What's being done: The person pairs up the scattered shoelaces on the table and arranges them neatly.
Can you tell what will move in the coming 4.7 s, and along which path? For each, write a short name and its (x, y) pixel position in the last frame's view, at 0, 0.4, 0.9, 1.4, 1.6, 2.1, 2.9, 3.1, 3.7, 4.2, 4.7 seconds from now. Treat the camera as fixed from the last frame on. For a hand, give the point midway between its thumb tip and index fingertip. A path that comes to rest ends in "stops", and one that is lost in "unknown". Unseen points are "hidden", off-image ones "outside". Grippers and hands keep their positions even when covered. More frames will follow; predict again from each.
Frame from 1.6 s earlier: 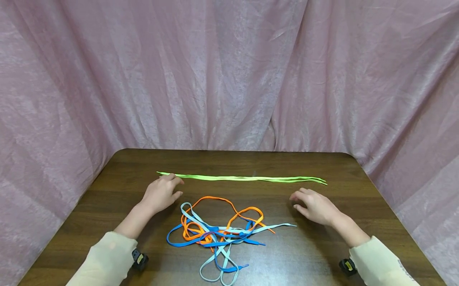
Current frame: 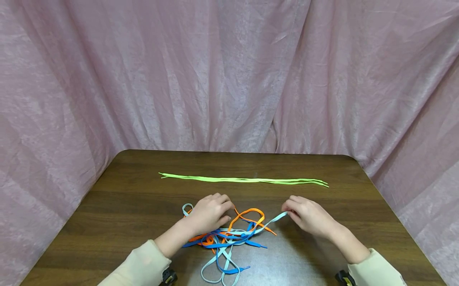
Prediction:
light blue shoelace: (238, 232) (261, 226) (267, 219) (265, 224) (263, 221) (260, 216) (244, 210) (242, 209) (248, 207) (248, 202) (252, 199)
left hand: (230, 213) (246, 218) (257, 226) (252, 229) (249, 226) (244, 218) (221, 215) (217, 214) (209, 213) (199, 207) (189, 203)
right hand: (284, 212) (284, 209) (280, 205) (280, 204) (283, 204) (288, 204) (302, 200) (305, 199) (319, 197) (328, 197) (337, 195)

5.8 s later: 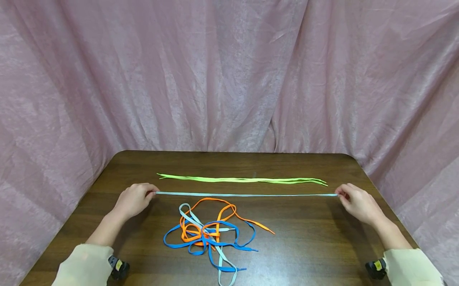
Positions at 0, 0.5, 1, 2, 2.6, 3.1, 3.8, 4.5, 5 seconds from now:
left hand: (155, 192) (152, 187) (156, 185) (157, 185) (158, 186) (159, 186) (168, 191) (175, 202) (178, 207)
right hand: (335, 196) (327, 193) (326, 189) (320, 190) (319, 190) (316, 190) (299, 189) (266, 200) (244, 210)

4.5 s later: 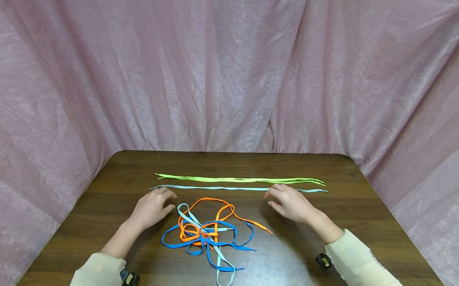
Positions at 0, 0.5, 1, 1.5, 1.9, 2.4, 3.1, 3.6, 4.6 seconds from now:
light blue shoelace: (200, 226) (200, 226) (200, 226) (200, 226) (200, 225) (202, 224) (208, 231) (217, 223) (215, 213)
left hand: (174, 202) (176, 207) (180, 208) (183, 211) (185, 213) (189, 211) (205, 214) (216, 221) (210, 214)
right hand: (265, 200) (243, 210) (226, 223) (219, 228) (221, 229) (219, 221) (222, 208) (227, 202) (234, 206)

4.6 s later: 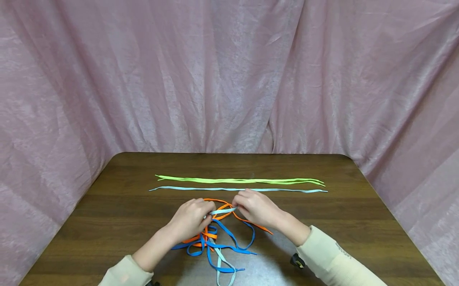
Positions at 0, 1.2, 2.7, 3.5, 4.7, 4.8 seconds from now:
light blue shoelace: (215, 214) (210, 216) (218, 206) (224, 202) (240, 201) (240, 201)
left hand: (210, 215) (198, 220) (185, 211) (173, 207) (167, 209) (167, 208)
right hand: (234, 207) (252, 202) (294, 192) (311, 194) (330, 193) (331, 193)

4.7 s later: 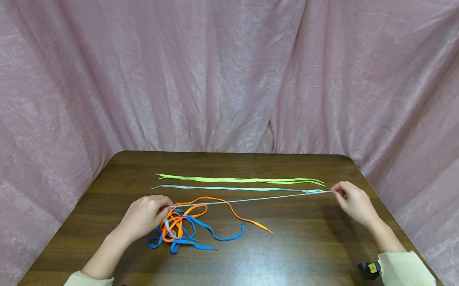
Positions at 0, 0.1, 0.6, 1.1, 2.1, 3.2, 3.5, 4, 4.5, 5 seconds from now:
light blue shoelace: (240, 200) (240, 200) (248, 198) (243, 197) (237, 193) stops
left hand: (168, 207) (168, 206) (162, 203) (149, 197) (144, 190) (150, 186) stops
right hand: (330, 192) (331, 192) (338, 193) (334, 194) (326, 191) (322, 190) stops

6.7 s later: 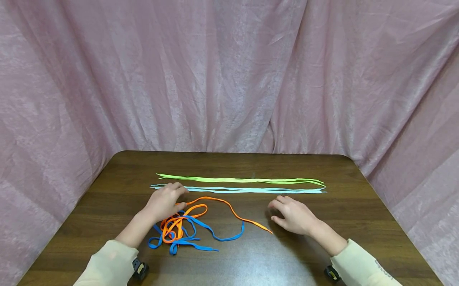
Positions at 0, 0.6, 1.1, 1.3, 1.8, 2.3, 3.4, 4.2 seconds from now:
orange shoelace: (204, 198) (204, 198) (205, 198) (205, 199) (205, 199) (206, 199) (215, 203) (222, 205)
left hand: (186, 199) (194, 203) (193, 202) (190, 201) (184, 203) (180, 202) (175, 204) (165, 209)
right hand: (268, 212) (256, 223) (256, 222) (257, 220) (256, 216) (259, 208) (280, 201) (302, 200)

